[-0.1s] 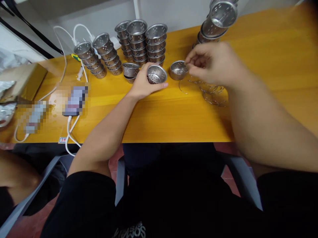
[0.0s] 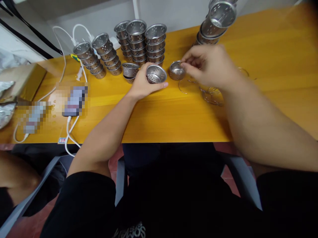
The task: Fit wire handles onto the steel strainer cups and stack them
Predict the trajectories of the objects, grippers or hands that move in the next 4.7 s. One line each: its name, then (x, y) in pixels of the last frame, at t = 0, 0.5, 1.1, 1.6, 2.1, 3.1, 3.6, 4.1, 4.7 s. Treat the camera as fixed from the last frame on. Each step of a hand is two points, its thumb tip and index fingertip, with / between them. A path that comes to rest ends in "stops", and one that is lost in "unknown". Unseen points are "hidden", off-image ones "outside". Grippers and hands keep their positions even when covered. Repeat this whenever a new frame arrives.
perforated steel strainer cup: (156, 75) (160, 76) (163, 77) (162, 76) (161, 77) (158, 75) (161, 72) (180, 62) (181, 62)
curved wire handle: (180, 67) (172, 68) (169, 70) (164, 78) (161, 79) (160, 77) hidden hidden hidden
left hand: (166, 87)/(157, 68) (169, 87)/(159, 67) (172, 85)/(163, 69) (168, 88)/(163, 68) (165, 86)/(162, 69) (164, 85)/(158, 64) (167, 82)/(159, 58) (162, 81)/(159, 62) (165, 77)/(161, 60)
right hand: (182, 67)/(179, 69) (161, 71)/(168, 75) (160, 71)/(162, 69) (154, 75)/(171, 73) (153, 76)/(167, 75) (159, 78)/(158, 76) (158, 85)/(157, 75) (177, 67)/(180, 69) (177, 68)/(181, 67)

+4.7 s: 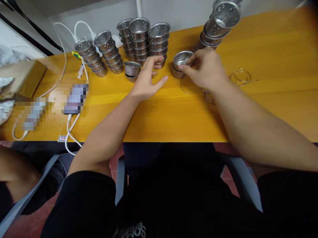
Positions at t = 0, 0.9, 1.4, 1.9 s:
perforated steel strainer cup: (132, 69) (134, 68) (136, 63) (159, 66)
left hand: (166, 76)/(163, 59) (148, 76)/(146, 56) (147, 67)/(137, 48) (166, 79)/(160, 44)
right hand: (179, 68)/(183, 67) (192, 82)/(193, 83) (203, 86)/(210, 83) unknown

